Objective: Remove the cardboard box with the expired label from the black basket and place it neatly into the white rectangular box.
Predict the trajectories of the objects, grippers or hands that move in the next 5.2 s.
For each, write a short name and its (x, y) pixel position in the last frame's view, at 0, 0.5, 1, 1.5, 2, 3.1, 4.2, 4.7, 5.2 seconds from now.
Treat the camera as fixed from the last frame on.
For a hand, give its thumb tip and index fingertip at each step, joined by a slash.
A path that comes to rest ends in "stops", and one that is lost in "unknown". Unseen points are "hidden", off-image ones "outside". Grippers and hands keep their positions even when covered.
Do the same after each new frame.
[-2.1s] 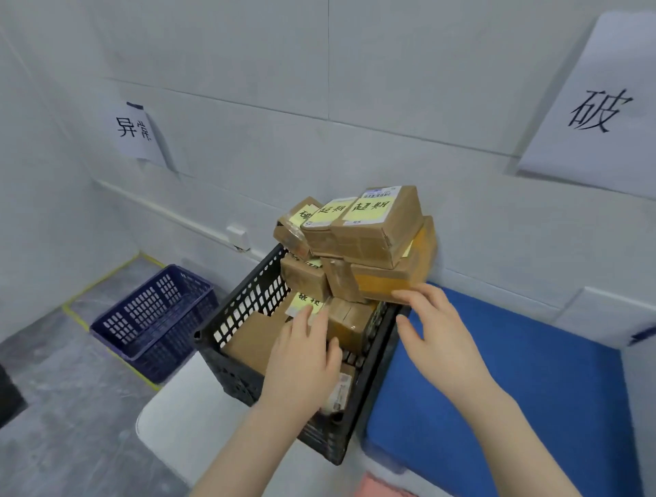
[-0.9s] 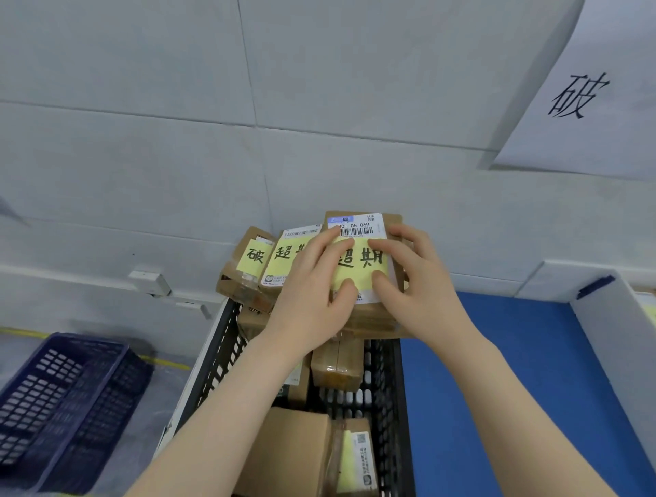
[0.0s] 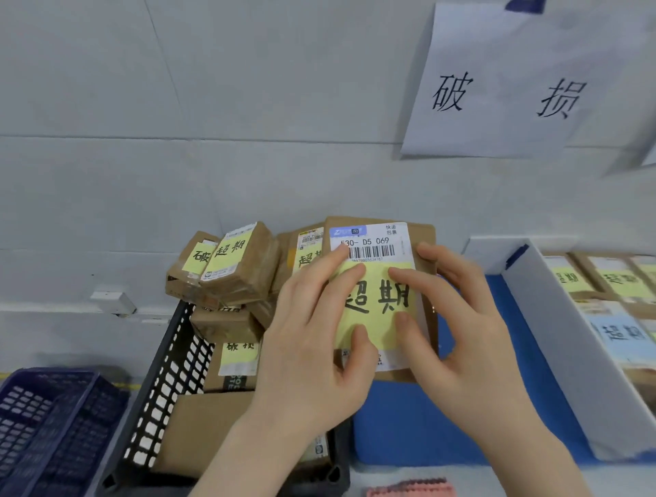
cardboard box with expired note and blue-marked shipping label: (379, 295) outside outside outside outside outside stops
orange-taped cardboard box with expired note: (302, 256) (302, 256) (302, 256) (302, 256) (302, 256) (302, 256) (302, 256) (324, 266) (345, 263)
left hand: (357, 322)/(357, 267) outside outside outside outside outside/(636, 337) (368, 400)/(342, 364) (314, 279)/(306, 257) (347, 279)/(341, 244)
right hand: (402, 315)/(390, 277) outside outside outside outside outside (393, 352)/(374, 325) (330, 268)/(324, 251) (353, 276)/(348, 252)

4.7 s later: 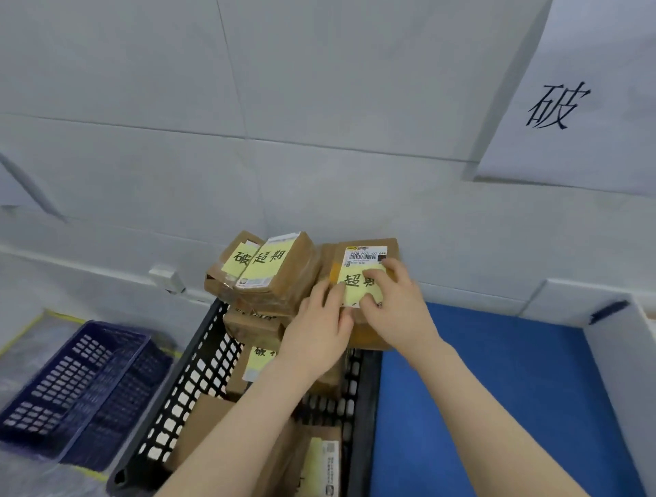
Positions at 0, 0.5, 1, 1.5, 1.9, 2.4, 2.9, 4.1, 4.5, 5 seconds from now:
orange-taped cardboard box with expired note: (364, 287) (386, 292) (650, 368) outside outside outside outside outside stops
left hand: (349, 305)/(344, 278) (385, 316)/(385, 272) outside outside outside outside outside outside outside/(538, 433) outside/(326, 484)
right hand: (369, 295)/(366, 273) (393, 312)/(392, 283) outside outside outside outside outside outside (626, 459)/(582, 412) outside/(368, 464)

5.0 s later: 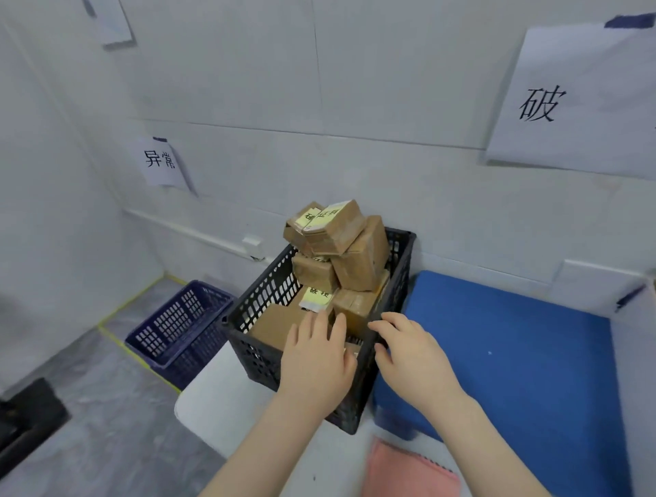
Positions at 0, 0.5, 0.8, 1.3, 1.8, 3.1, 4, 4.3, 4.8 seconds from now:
small cardboard box with expired note: (333, 226) (333, 226) (331, 224) (354, 232) (462, 252) outside outside outside outside
left hand: (347, 351)/(339, 319) (323, 287)/(319, 262) (296, 234)/(299, 215) (341, 227)/(350, 210) (448, 259)/(457, 225) outside outside outside outside
right hand: (377, 341)/(367, 319) (352, 279)/(345, 263) (320, 217)/(324, 204) (344, 230)/(348, 213) (466, 265)/(468, 236) outside outside outside outside

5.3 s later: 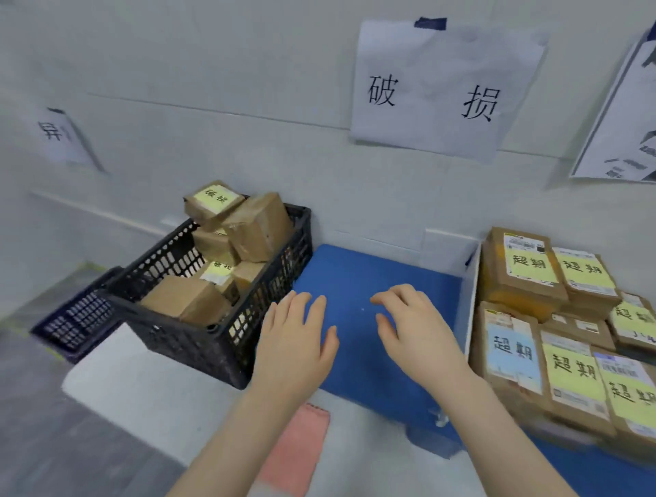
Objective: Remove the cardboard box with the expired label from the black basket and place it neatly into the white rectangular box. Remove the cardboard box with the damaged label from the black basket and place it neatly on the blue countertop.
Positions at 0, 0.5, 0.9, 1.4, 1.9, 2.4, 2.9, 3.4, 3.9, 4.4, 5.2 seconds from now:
small square cardboard box with damaged note: (214, 203) (214, 203) (214, 203) (220, 206) (227, 211) (200, 212) (250, 229) (354, 278) (408, 279) (427, 280) (444, 276)
left hand: (332, 327)/(319, 298) (209, 312)/(208, 289) (204, 273)/(203, 261) (191, 199)/(197, 185) (200, 204)/(210, 194) (171, 204)/(181, 192) (214, 234)/(224, 212) (329, 289)/(342, 264) (389, 281)/(402, 262) (421, 280)/(425, 264) (436, 276)/(440, 266)
right hand: (381, 313)/(372, 297) (247, 306)/(243, 292) (225, 269)/(221, 259) (207, 221)/(207, 212) (208, 211)/(218, 200) (186, 209)/(191, 196) (234, 238)/(237, 216) (351, 293)/(356, 267) (407, 288)/(415, 268) (435, 286)/(438, 270) (445, 288)/(453, 266)

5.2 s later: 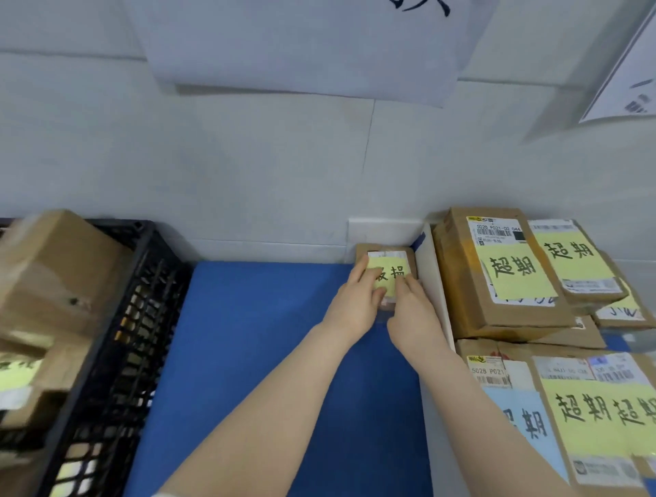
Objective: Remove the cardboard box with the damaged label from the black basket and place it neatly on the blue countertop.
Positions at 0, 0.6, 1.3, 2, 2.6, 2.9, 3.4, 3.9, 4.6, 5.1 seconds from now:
cardboard box with damaged note and blue-marked shipping label: (56, 282) (56, 282) (62, 263) (83, 270) (22, 308) outside (263, 328) (304, 334) (318, 281) (326, 280)
left hand: (379, 288)/(380, 267) (81, 417)/(80, 366) outside (1, 279)/(19, 253) outside outside (205, 389)/(225, 327) (288, 359)/(290, 322) (304, 292)/(303, 264) (91, 343)/(97, 306)
right hand: (397, 309)/(400, 269) (161, 407)/(135, 373) outside (1, 278)/outside outside outside (247, 387)/(263, 332) (307, 355)/(312, 320) (323, 290)/(327, 257) (247, 288)/(272, 252)

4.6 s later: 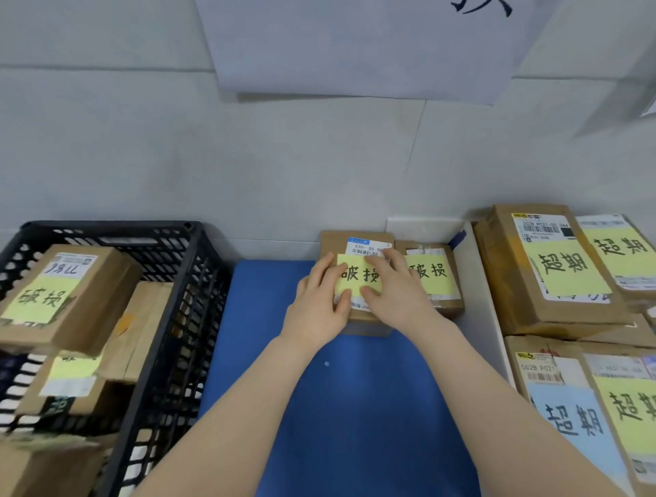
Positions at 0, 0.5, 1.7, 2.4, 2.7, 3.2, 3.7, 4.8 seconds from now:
cardboard box with damaged note and handwritten number: (67, 297) (67, 297) (67, 301) (112, 292) (253, 317) (269, 303) (277, 281) (271, 282)
left hand: (348, 289)/(345, 262) (165, 335)/(169, 300) (27, 327)/(33, 290) (61, 370)/(62, 291) (236, 355)/(231, 302) (259, 328)/(254, 290) (268, 298)/(267, 260) (87, 375)/(97, 331)
right hand: (365, 287)/(367, 256) (298, 285)/(318, 251) (50, 329)/(60, 298) (111, 371)/(102, 315) (261, 362)/(260, 321) (278, 331)/(278, 297) (293, 300)/(284, 272) (111, 355)/(127, 325)

